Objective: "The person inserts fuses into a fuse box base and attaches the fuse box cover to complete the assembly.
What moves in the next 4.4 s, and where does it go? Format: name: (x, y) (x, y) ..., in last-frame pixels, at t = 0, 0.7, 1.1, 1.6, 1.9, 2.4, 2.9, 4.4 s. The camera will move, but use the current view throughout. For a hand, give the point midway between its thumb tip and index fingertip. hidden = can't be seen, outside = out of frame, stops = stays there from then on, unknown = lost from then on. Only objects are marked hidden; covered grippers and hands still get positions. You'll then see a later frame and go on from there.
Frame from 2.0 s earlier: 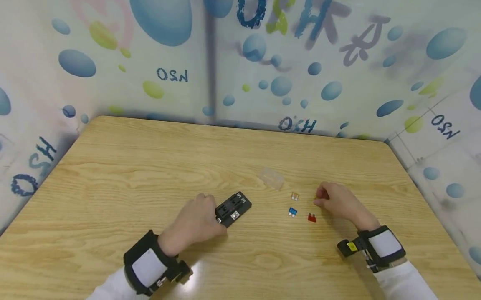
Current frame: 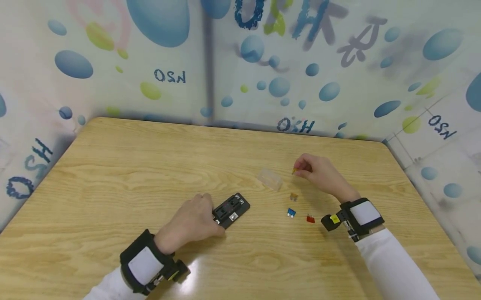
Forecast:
yellow blade fuse: (293, 172) (276, 156) (255, 161) (235, 170) (227, 178) (221, 199) hidden hidden
right hand: (292, 172) (275, 157) (253, 161) (231, 169) (224, 178) (218, 197) (216, 207) (216, 210)

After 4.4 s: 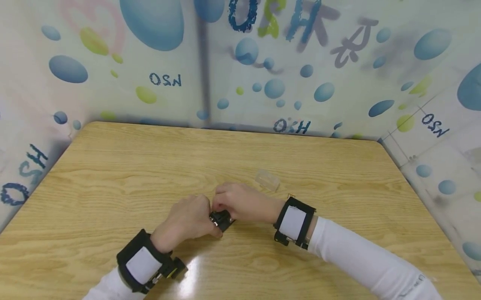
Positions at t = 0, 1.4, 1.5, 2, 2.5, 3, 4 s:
right hand: (213, 212) (213, 214) (212, 212) (213, 210) (214, 212) (213, 212) (237, 182)

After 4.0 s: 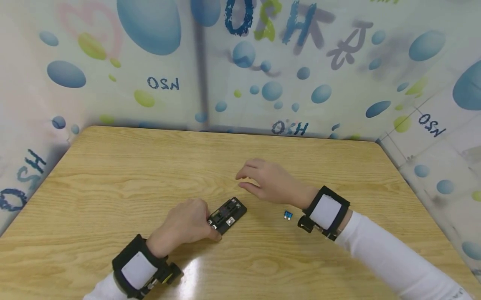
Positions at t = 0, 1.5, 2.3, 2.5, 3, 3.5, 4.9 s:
right hand: (235, 184) (282, 177) (280, 199) (282, 201) (286, 201) (287, 202) (286, 197)

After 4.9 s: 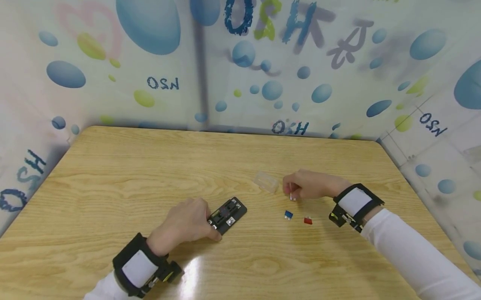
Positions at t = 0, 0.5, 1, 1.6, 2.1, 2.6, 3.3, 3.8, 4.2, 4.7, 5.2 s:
clear blade fuse: (292, 197) (290, 194) (287, 192) (275, 179) (266, 170) (251, 167) hidden hidden hidden hidden hidden
right hand: (286, 196) (285, 190) (284, 190) (269, 176) (260, 170) (244, 169) (230, 183) (222, 196) (228, 201) stops

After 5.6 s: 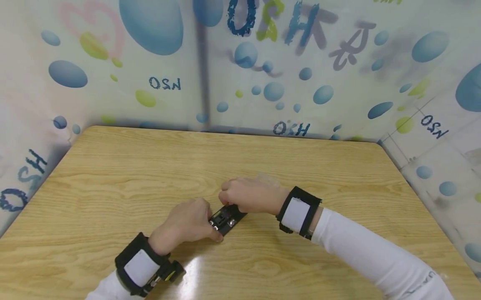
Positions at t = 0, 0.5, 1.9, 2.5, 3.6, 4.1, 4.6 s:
right hand: (229, 206) (228, 204) (225, 204) (224, 205) (226, 207) (225, 207) (232, 192)

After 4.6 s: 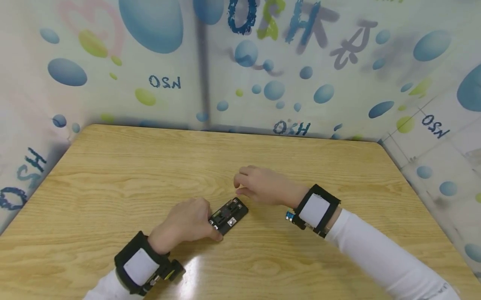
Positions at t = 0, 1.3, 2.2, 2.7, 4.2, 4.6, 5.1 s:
red blade fuse: hidden (310, 223) (310, 223) hidden hidden hidden (308, 203)
right hand: (232, 191) (271, 187) (297, 218) (304, 225) (304, 210) (309, 207) (301, 206)

